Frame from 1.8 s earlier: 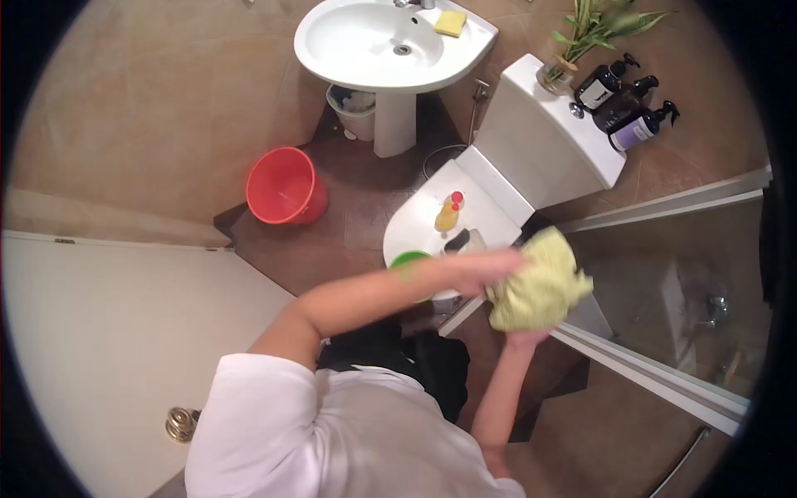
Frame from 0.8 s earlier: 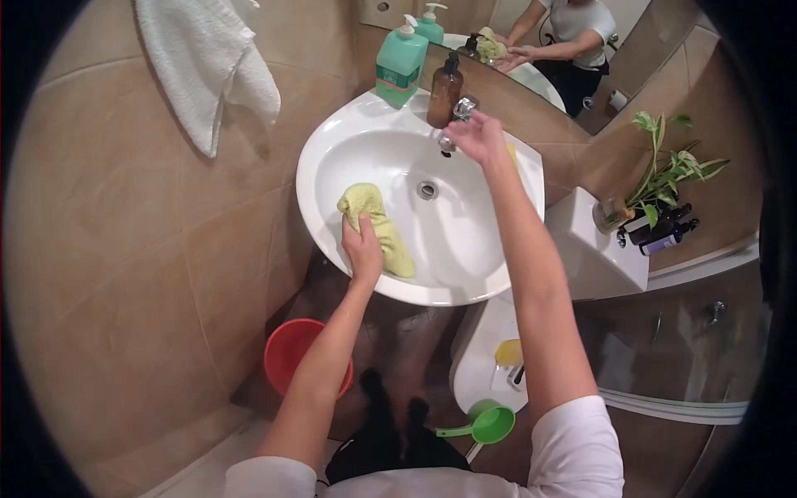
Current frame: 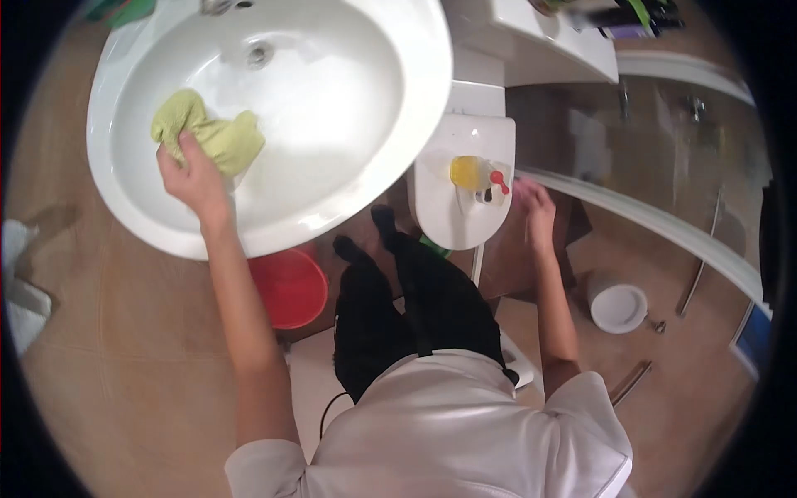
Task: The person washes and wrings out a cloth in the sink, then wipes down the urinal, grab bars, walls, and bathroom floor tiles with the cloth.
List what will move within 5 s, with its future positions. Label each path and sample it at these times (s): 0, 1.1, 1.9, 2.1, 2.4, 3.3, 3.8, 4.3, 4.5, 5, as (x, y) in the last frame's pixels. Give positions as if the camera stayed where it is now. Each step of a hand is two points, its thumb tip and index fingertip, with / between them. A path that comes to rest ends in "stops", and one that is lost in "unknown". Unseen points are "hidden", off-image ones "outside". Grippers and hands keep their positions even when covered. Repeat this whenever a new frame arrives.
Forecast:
yellow-green cloth: (209, 134) (273, 140) (218, 121) (259, 123) (301, 122) (231, 58) (250, 91) (254, 77) (243, 59) (245, 83)
green plastic water dipper: (435, 245) (435, 245) (514, 192) (490, 113) (471, 101) (464, 71) (464, 71) (464, 71) (464, 71) hidden
left hand: (184, 134)/(179, 127) (281, 133)/(265, 116) (216, 121)/(208, 111) (250, 115)/(238, 109) (276, 108)/(274, 110) (205, 42)/(226, 41) (228, 37)/(246, 44) (231, 32)/(243, 42) (225, 55)/(230, 56) (223, 37)/(242, 39)
right hand: (526, 193)/(522, 183) (440, 268)/(438, 270) (525, 217)/(529, 214) (515, 159)/(516, 156) (493, 136)/(494, 120) (216, 48)/(224, 43) (224, 46)/(233, 43) (241, 36)/(249, 44) (250, 7)/(244, 22) (232, 42)/(239, 48)

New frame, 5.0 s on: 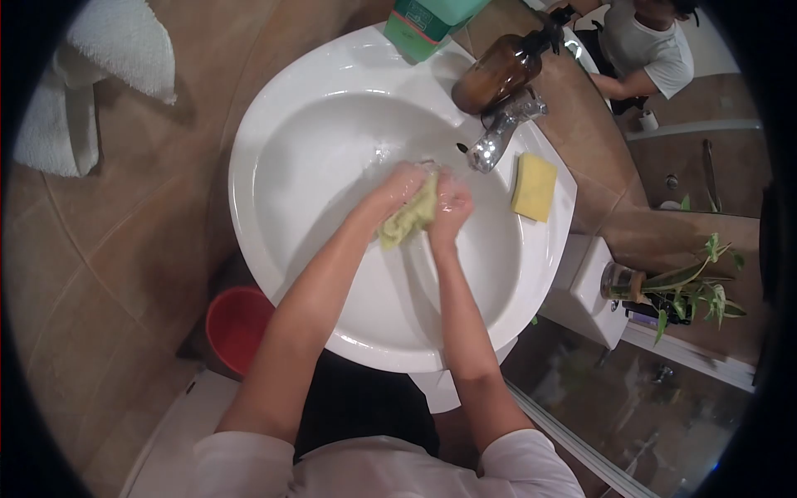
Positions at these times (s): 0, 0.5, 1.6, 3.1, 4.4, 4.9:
yellow-green cloth: (412, 214) (406, 226) (429, 209) (434, 200) (420, 214) (436, 206)
right hand: (436, 178)/(434, 185) (439, 181)/(436, 187) (460, 174)/(460, 172) (473, 176)/(452, 181) (433, 175)/(440, 181) (464, 172)/(447, 175)

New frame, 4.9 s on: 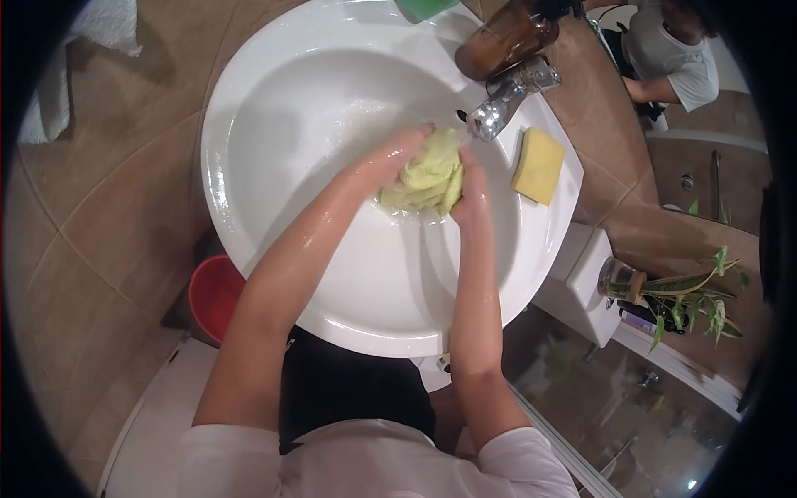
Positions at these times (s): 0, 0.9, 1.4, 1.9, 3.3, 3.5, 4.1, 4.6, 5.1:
yellow-green cloth: (428, 176) (427, 170) (426, 142) (402, 142) (421, 191) (414, 177) (405, 155) (398, 200) (425, 166)
left hand: (429, 125)/(438, 146) (439, 158)/(419, 161) (424, 127)/(441, 141) (365, 48)/(382, 63) (442, 135)/(447, 152) (423, 135)/(432, 139) (415, 129)/(429, 144) (430, 125)/(439, 134) (434, 131)/(436, 139)
right hand: (463, 141)/(444, 144) (462, 148)/(442, 136) (408, 146)/(415, 161) (473, 139)/(431, 142) (451, 145)/(449, 145) (434, 169)/(430, 166) (401, 156)/(405, 158) (422, 149)/(434, 152) (471, 148)/(452, 156)

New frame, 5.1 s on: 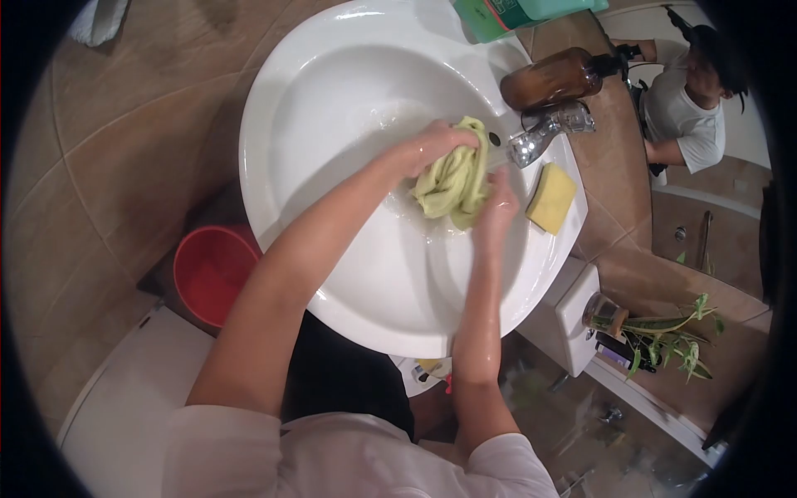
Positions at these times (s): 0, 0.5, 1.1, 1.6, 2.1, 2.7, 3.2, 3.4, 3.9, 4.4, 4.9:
yellow-green cloth: (456, 178) (431, 204) (471, 192) (476, 195) (438, 209) (409, 191) (407, 186) (409, 187) (440, 200) (453, 197) (428, 207)
left hand: (475, 148)/(471, 156) (475, 195)/(463, 198) (461, 219)/(466, 212) (475, 224)/(474, 215) (481, 178)/(474, 166) (458, 187)/(460, 180) (465, 170)/(469, 160) (470, 181)/(469, 171) (476, 159)/(463, 168) (485, 174)/(467, 172) (462, 139)/(462, 157)
right hand: (501, 171)/(480, 174) (497, 155)/(484, 138) (278, 106)/(292, 56) (286, 115)/(312, 68) (495, 153)/(479, 134) (385, 54)/(414, 36) (368, 27)/(389, 5) (344, 66)/(360, 32) (486, 172)/(475, 165) (504, 169)/(492, 170) (462, 158)/(467, 163)

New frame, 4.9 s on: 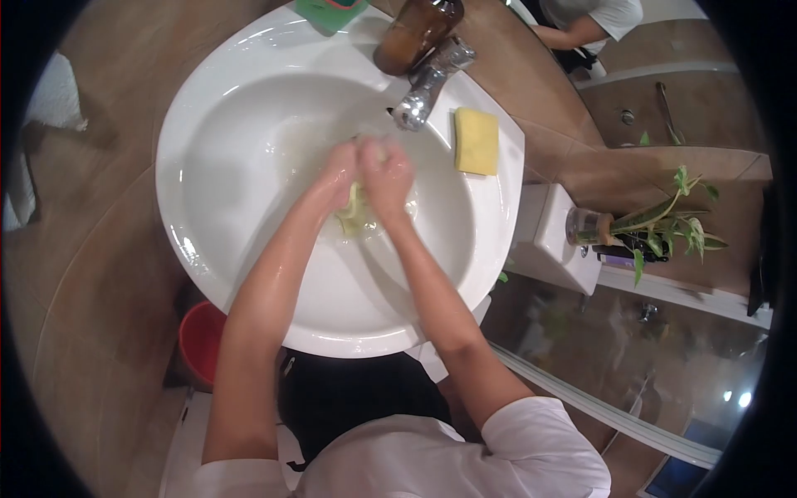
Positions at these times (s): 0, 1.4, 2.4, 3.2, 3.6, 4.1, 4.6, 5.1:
yellow-green cloth: (355, 207) (335, 139) (359, 183) (357, 182) (362, 184) (372, 193) (371, 194) (365, 192)
yellow sponge: (476, 141) (476, 141) (488, 219) (486, 191) (483, 204) (438, 108) (526, 179) (487, 134)
left hand: (357, 129)/(369, 145) (331, 107)/(357, 112) (362, 133)/(369, 148) (358, 132)/(365, 147) (367, 138)/(373, 153) (382, 169)/(363, 162) (384, 161)/(368, 161) (376, 141)/(371, 147)
right hand: (363, 148)/(373, 150) (349, 176)/(350, 161) (485, 242)/(490, 218) (489, 224)/(489, 200) (484, 224)/(484, 202) (455, 147)/(449, 118) (526, 219)/(528, 189) (454, 181)/(457, 153)

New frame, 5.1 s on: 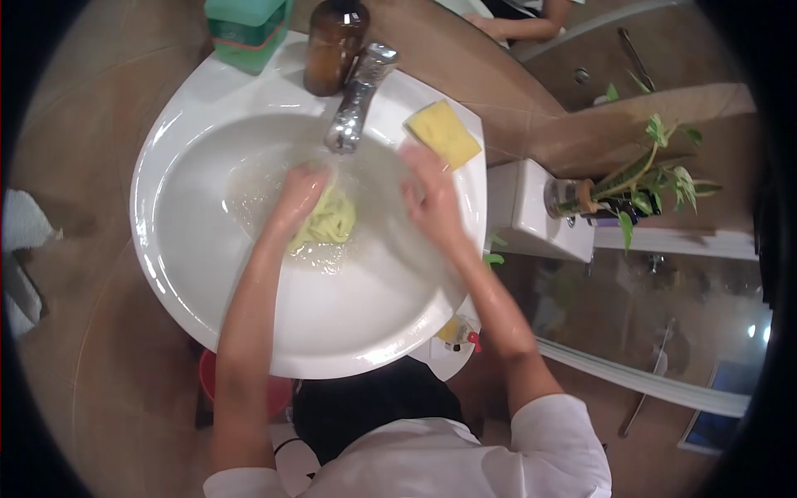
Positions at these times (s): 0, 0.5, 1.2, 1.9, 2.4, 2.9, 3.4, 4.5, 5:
yellow-green cloth: (326, 217) (304, 194) (314, 205) (290, 206) (320, 191) (328, 200) (323, 200) (306, 196) (302, 187)
left hand: (324, 165)/(324, 170) (290, 155)/(307, 164) (312, 159)/(316, 164) (283, 159)/(285, 172) (287, 169)/(297, 163) (306, 182)/(310, 167) (309, 194)/(315, 182) (298, 200)/(305, 177) (293, 167)/(296, 166)
right hand: (406, 189)/(401, 161) (302, 195)/(305, 190) (336, 161)/(318, 161) (289, 163)/(268, 184) (337, 175)/(328, 165) (337, 163)/(334, 163) (342, 168)/(347, 152) (333, 177)/(333, 183) (310, 181)/(317, 171)

